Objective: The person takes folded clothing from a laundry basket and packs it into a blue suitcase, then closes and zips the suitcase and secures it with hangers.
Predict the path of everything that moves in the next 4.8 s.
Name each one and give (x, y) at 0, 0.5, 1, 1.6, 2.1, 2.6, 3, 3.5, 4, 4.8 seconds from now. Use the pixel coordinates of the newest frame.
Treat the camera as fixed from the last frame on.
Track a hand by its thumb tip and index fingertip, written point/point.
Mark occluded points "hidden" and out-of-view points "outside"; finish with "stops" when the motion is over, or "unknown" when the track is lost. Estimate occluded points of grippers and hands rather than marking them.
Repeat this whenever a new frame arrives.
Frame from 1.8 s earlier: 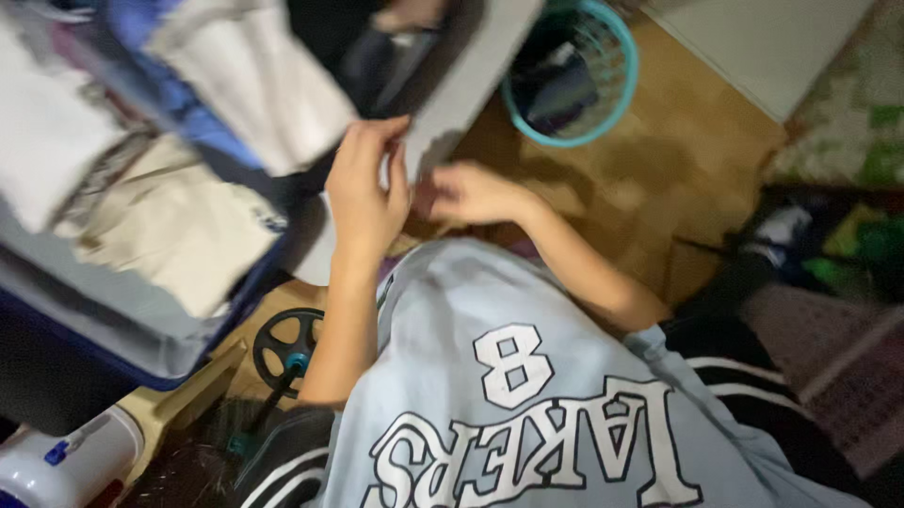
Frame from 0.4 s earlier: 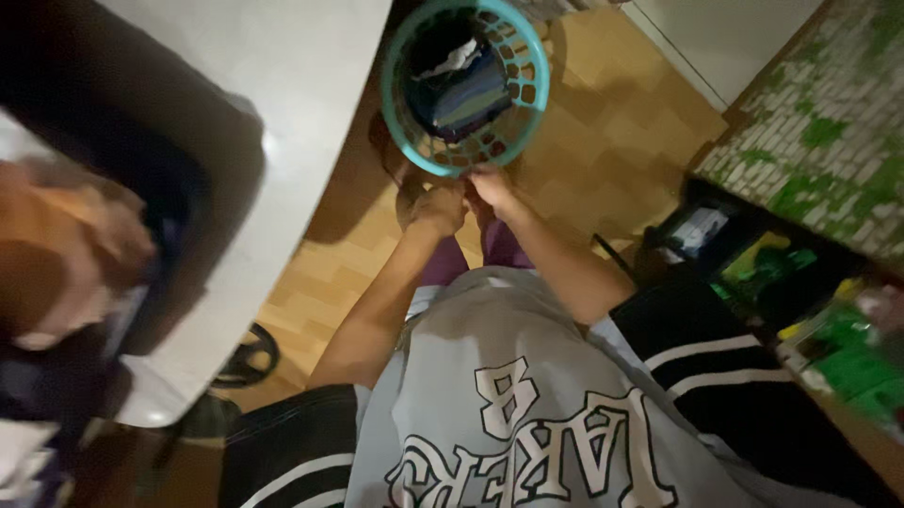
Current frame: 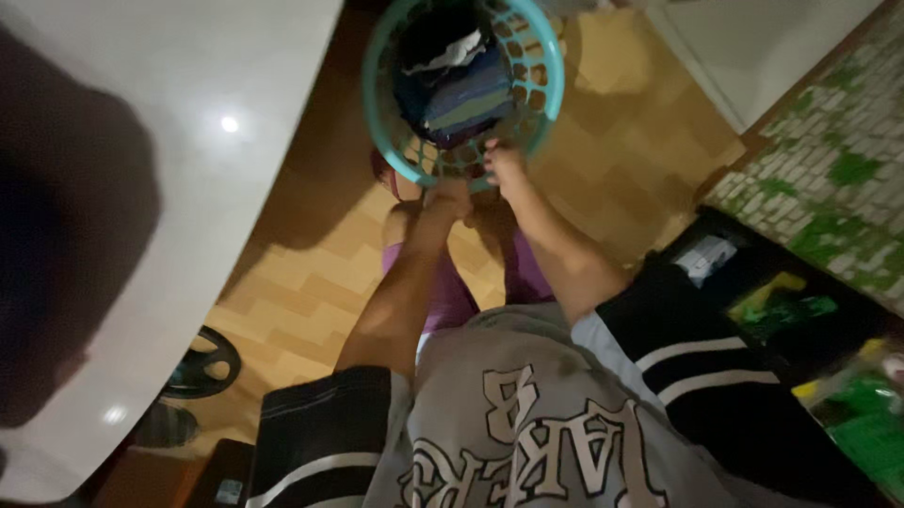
navy patterned garment: hidden hidden hidden (467, 175) (462, 164) (459, 157) (458, 159) (459, 154) (468, 177) (513, 170)
maroon garment: hidden hidden hidden hidden hidden hidden (421, 152) (421, 152) (410, 171) (446, 149)
left hand: (465, 199)/(461, 184) (466, 170)/(459, 160) (469, 155)/(465, 152) (475, 153)/(479, 152) (474, 152)/(455, 142) (467, 146)/(456, 142) (473, 160)/(451, 160) (476, 147)/(466, 149) (480, 190)/(452, 174) (512, 276)/(495, 242)
right hand: (484, 144)/(483, 137) (501, 146)/(503, 145) (500, 131)/(490, 135) (486, 147)/(490, 164) (491, 129)/(494, 140) (460, 130)/(461, 139) (456, 147)/(463, 129) (472, 141)/(494, 115) (477, 112)/(493, 110) (507, 123)/(484, 138)

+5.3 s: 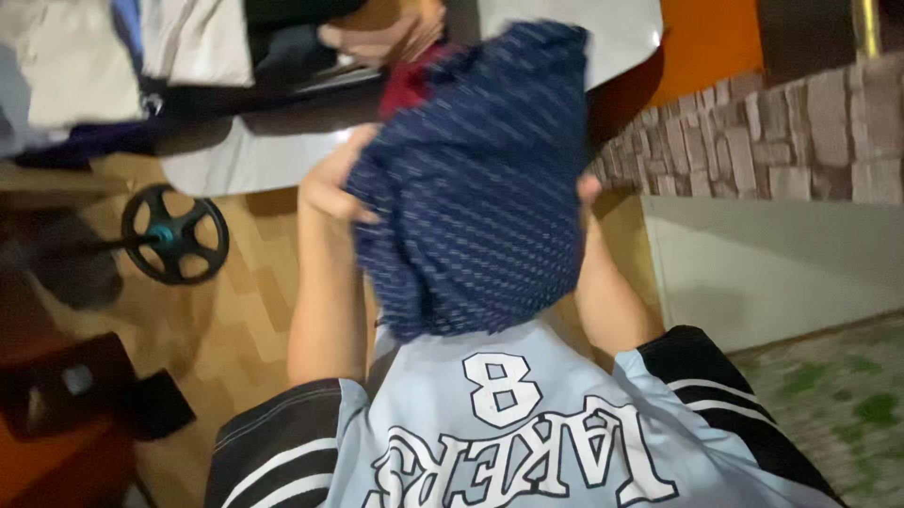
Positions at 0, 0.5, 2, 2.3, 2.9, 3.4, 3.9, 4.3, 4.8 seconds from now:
navy patterned garment: (473, 183) (234, 87) hidden outside (87, 112) (62, 121) (69, 89) stops
maroon garment: (410, 82) outside outside (512, 73) (512, 73) (512, 73) (512, 73) (512, 73) outside
left hand: (373, 219)/(410, 143) (131, 131)/(159, 80) outside outside (74, 127)/(77, 96) (78, 90)/(43, 44) (60, 4)/outside (329, 53)/outside outside
right hand: (549, 157)/(511, 149) (331, 70)/(287, 76) outside outside (110, 138)/(89, 124) (124, 102)/(117, 108) (76, 87)/(79, 17) outside outside

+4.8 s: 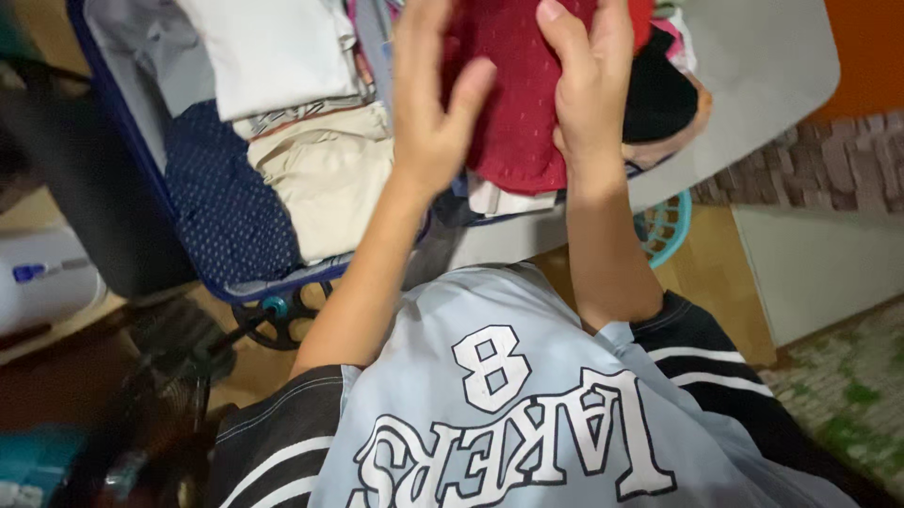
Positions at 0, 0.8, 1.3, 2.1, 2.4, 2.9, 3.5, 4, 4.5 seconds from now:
maroon garment: (523, 85) (241, 100) (268, 83) (383, 162) stops
navy, white and red garment: (641, 21) (641, 21) (641, 21) (561, 91) (525, 79) (626, 140) (318, 66) (286, 40) (299, 27)
left hand: (491, 74)/(454, 5) (192, 87)/(176, 57) (263, 73)/(241, 33) (614, 142)/(619, 51) (489, 53)/(482, 9) (620, 199)/(626, 120) (309, 76)/(271, 50) (277, 23)/outside (333, 47)/outside
right hand: (554, 13)/outside (246, 101)/(210, 32) (272, 122)/(265, 71) (660, 125)/(686, 104) (663, 132)/(684, 101) (641, 101)/(609, 72) (346, 39)/(332, 42) (329, 76)/(304, 16) (340, 93)/(341, 46)

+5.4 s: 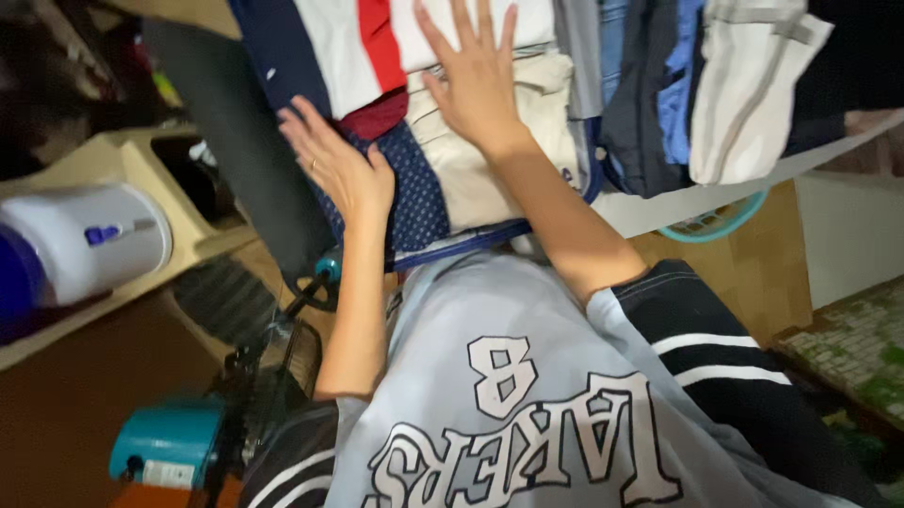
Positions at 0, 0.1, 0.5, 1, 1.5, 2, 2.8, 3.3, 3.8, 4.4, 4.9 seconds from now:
plain white folded T-shirt: (473, 25) (473, 25) (473, 25) (473, 25) (473, 25) (469, 46) (454, 120) (457, 144) (446, 161) (467, 177) (467, 177)
left hand: (374, 144)/(298, 96) (373, 146)/(301, 94) (471, 102)/(434, 38) (508, 96)/(492, 48) (447, 83)/(413, 38) outside (488, 126)/(478, 72) (452, 135)/(418, 90) (435, 150)/(405, 108) (358, 94)/(329, 52) (366, 296)/(337, 289)
right hand: (425, 71)/outside (423, 66)/outside (477, 94)/(480, 20) (597, 10)/outside (450, 90)/(454, 32) (461, 37)/(459, 25) (514, 118)/(492, 106) (453, 132)/(445, 74) (436, 143)/(438, 86) (413, 117)/(406, 57) (307, 200)/(284, 165)

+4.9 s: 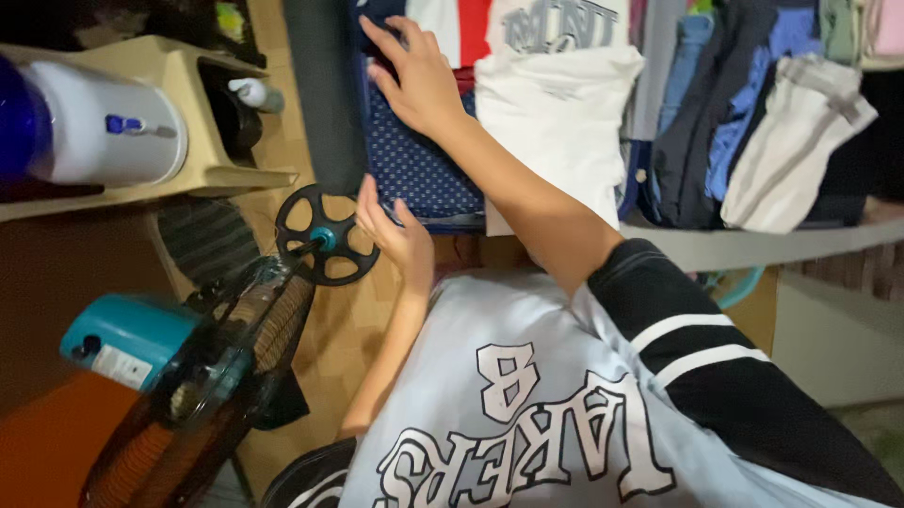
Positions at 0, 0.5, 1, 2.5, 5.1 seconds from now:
blue hard-shell suitcase: (636, 120) (627, 113) (583, 100) outside outside
left hand: (399, 201)/(372, 181) (419, 227)/(415, 220) (399, 201)/(367, 184) (369, 13)/outside outside
right hand: (377, 75)/(371, 24) (366, 105)/(387, 84) (321, 67)/(331, 31) outside outside

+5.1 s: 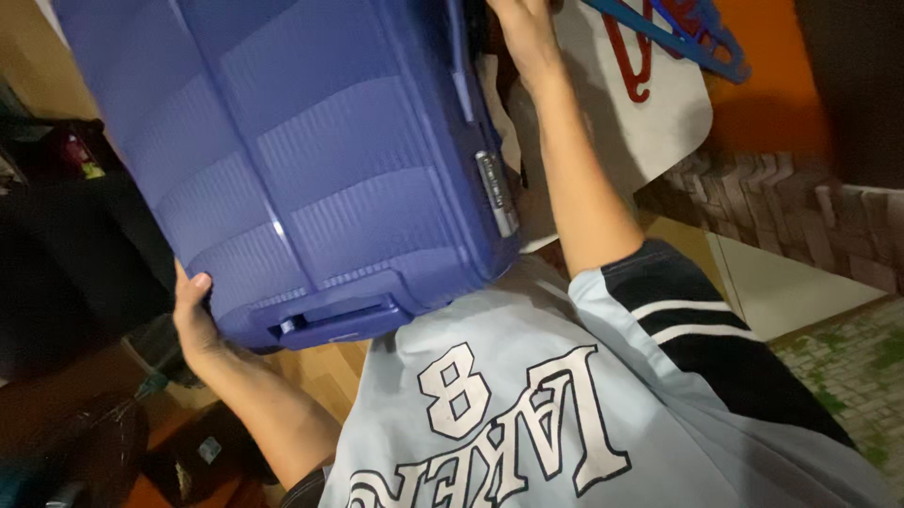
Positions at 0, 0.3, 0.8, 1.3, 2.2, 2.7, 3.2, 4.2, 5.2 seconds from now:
blue hard-shell suitcase: (304, 162) (313, 160) (291, 121) (365, 109) stops
bunch of blue and red hangers: (671, 40) (671, 40) (671, 40) (671, 40) outside outside outside outside outside
left hand: (204, 278)/(195, 224) (224, 249)/(177, 199) (498, 231)/(477, 161) (783, 202)/(810, 156) outside outside outside outside outside
right hand: outside (490, 30)/outside (545, 117)/(541, 98) (698, 51)/(715, 25) outside outside outside outside outside

